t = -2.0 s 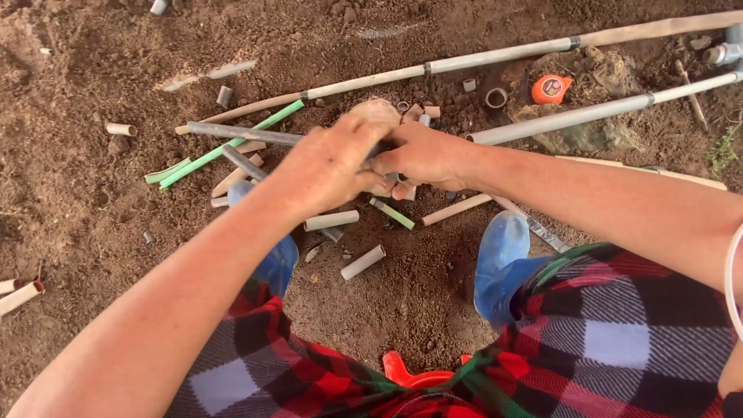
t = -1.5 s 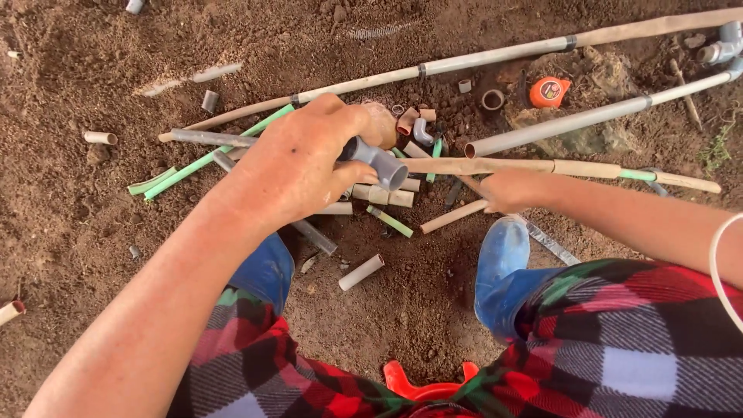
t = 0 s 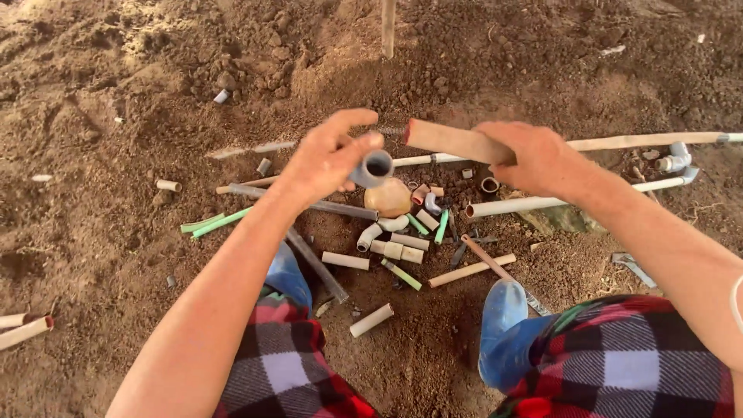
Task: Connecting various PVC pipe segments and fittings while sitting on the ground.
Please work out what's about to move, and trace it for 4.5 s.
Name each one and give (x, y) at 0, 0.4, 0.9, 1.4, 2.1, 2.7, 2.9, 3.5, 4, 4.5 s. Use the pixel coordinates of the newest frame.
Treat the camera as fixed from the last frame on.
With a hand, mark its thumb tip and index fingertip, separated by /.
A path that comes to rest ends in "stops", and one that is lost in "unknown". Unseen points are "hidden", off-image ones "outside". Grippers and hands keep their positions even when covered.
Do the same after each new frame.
gray PVC elbow fitting: (371, 168) (382, 207) (381, 199) (379, 174) (380, 172) (383, 178) (381, 176) (384, 174) (395, 183) (387, 176)
tan flat hose with green joint: (546, 165) (517, 177) (514, 180) (549, 175) (511, 203) (521, 210) (522, 210) (529, 205) (535, 203) (543, 207)
left hand: (377, 133)/(375, 118) (391, 179)/(397, 149) (394, 162)/(396, 171) (381, 149)/(376, 153) (386, 148)/(373, 149) (397, 204)/(393, 169) (396, 199)/(394, 167) (397, 196)/(395, 169) (409, 209)/(409, 175) (405, 198)/(407, 172)
right hand: (497, 170)/(474, 137) (479, 190)/(458, 166) (447, 193)/(428, 176) (444, 192)/(426, 133) (434, 195)/(421, 157) (430, 201)/(423, 166) (431, 198)/(422, 164) (433, 200)/(422, 167) (433, 201)/(429, 170) (456, 202)/(438, 167)

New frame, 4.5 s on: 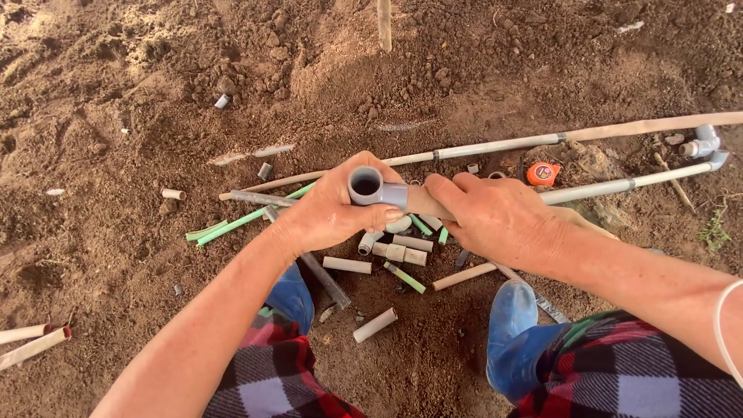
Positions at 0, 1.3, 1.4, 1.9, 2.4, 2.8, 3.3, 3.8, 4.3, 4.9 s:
gray PVC elbow fitting: (375, 189) (374, 179) (377, 182) (364, 152) (280, 125) (251, 130) (342, 214) (389, 207) (408, 200) (420, 207)
tan flat hose with green joint: (540, 217) (494, 211) (493, 214) (492, 203) (445, 193) (443, 184) (512, 151) (476, 165) (493, 167) (492, 164)
left hand: (395, 211)/(397, 183) (402, 198)/(394, 176) (406, 200)/(397, 176) (389, 168)/(368, 138) (298, 127)/(284, 110) (271, 132)/(256, 116) (349, 230)/(343, 203) (398, 215)/(399, 202) (403, 220)/(398, 195) (319, 243)/(311, 240)
right hand: (452, 211)/(432, 175) (425, 229)/(433, 203) (420, 227)/(429, 205) (421, 213)/(426, 189) (485, 218)/(478, 204) (486, 211)/(481, 205) (537, 144)/(543, 140) (471, 156)/(464, 154) (435, 198)/(414, 184) (453, 200)/(446, 200)

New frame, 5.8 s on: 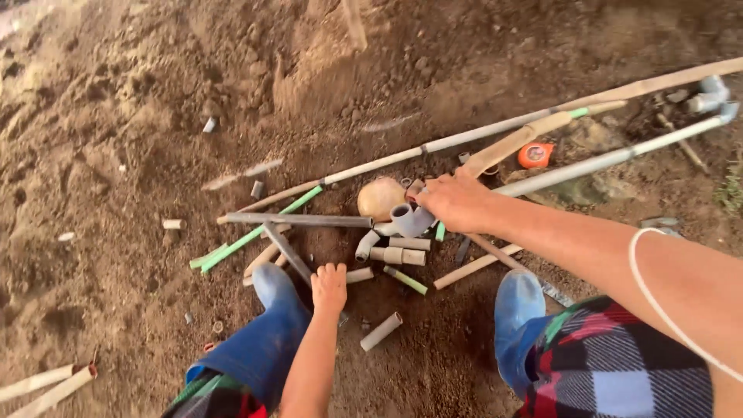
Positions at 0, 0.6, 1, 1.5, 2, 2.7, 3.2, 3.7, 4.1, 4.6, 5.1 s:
gray PVC elbow fitting: (412, 219) (420, 219) (408, 227) (405, 225) (406, 225) (400, 226) (400, 208) (395, 215) (393, 217) (397, 210) (381, 168)
tan flat hose with green joint: (505, 149) (503, 153) (498, 159) (495, 153) (494, 152) (491, 153) (495, 154) (494, 164) (492, 161) (488, 162) (477, 134)
short off-white PVC pipe: (351, 276) (332, 223) (351, 194) (369, 205) (373, 206) (362, 203) (349, 196) (343, 201) (353, 192) (343, 194) (327, 128)
left hand: (337, 280)/(339, 273) (340, 220)/(322, 196) (357, 163)/(347, 154) (382, 174)/(366, 158) (396, 181)/(373, 155) (393, 176)/(371, 153) (389, 173)/(372, 147) (391, 184)/(375, 158) (400, 198)/(382, 175) (392, 182)/(370, 138) (359, 158)/(349, 140)
right hand: (439, 203)/(432, 204) (444, 204)/(437, 205) (434, 209)/(428, 204) (436, 208)/(428, 204) (438, 206)/(427, 201) (423, 205)/(421, 202) (428, 187)/(436, 194) (416, 199)/(420, 208) (420, 201)/(417, 199) (423, 196)/(422, 201) (410, 175)/(414, 157)

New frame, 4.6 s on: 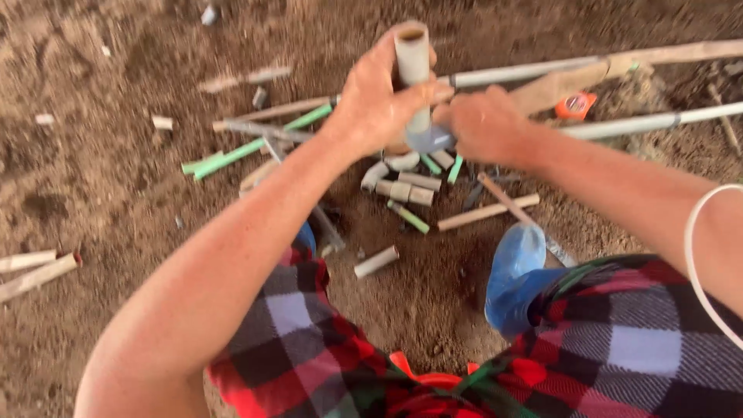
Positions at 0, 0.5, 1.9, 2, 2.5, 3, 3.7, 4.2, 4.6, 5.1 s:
gray PVC elbow fitting: (428, 138) (418, 88) (369, 151) (378, 150) (386, 155) (386, 152) (392, 176) (394, 165) (392, 168) (392, 175)
tan flat hose with green joint: (542, 93) (532, 60) (491, 104) (502, 107) (502, 119) (505, 130) (507, 134) (503, 126) (502, 126) (504, 131)
short off-white PVC pipe: (414, 78) (394, 33) (344, 144) (355, 137) (369, 138) (372, 136) (371, 148) (368, 140) (370, 139) (369, 151)
off-white PVC elbow: (374, 176) (374, 176) (374, 176) (374, 176) (374, 176) (374, 176) (368, 185) (364, 186) stops
off-white pipe stub with coupling: (404, 193) (404, 193) (404, 193) (404, 193) (404, 193) (404, 193) (404, 193) (404, 193) (396, 200) (398, 217)
short light gray pipe piece: (419, 181) (419, 181) (419, 181) (419, 181) (419, 181) (419, 181) (419, 181) (419, 181) (419, 181) (408, 203)
short pale green tube: (409, 217) (409, 217) (409, 217) (409, 217) (409, 217) (409, 217) (409, 217) (409, 217) (409, 217) (405, 235)
left hand: (445, 93)/(428, 35) (399, 71)/(389, 48) (363, 150)/(359, 143) (372, 147)/(367, 141) (382, 152)/(373, 146) (386, 151)/(374, 145) (371, 208)/(361, 197) (358, 198)/(358, 188) (398, 210)/(400, 201) (401, 219)/(396, 215)
right hand: (461, 125)/(458, 130) (447, 102)/(453, 83) (508, 114)/(514, 111) (522, 119)/(527, 116) (452, 147)/(444, 125) (450, 158)/(448, 142) (443, 158)/(445, 155) (440, 142)/(456, 143) (431, 146)/(448, 144) (431, 161)/(451, 156)

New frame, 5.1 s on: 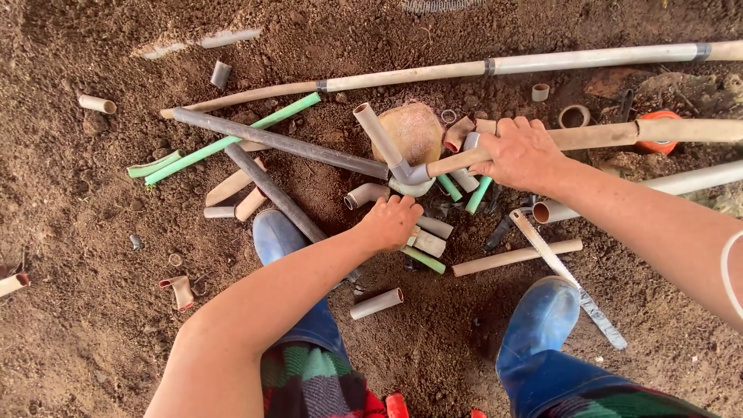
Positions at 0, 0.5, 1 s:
off-white pipe stub with coupling: (416, 237) (401, 252) (401, 252)
short light gray pipe piece: (431, 224) (406, 235) (401, 230)
left hand: (417, 228)/(410, 218) (398, 240)/(392, 222) (387, 154)/(375, 139)
right hand: (466, 166)/(493, 150) (474, 170)/(492, 148) (481, 171)/(485, 143)

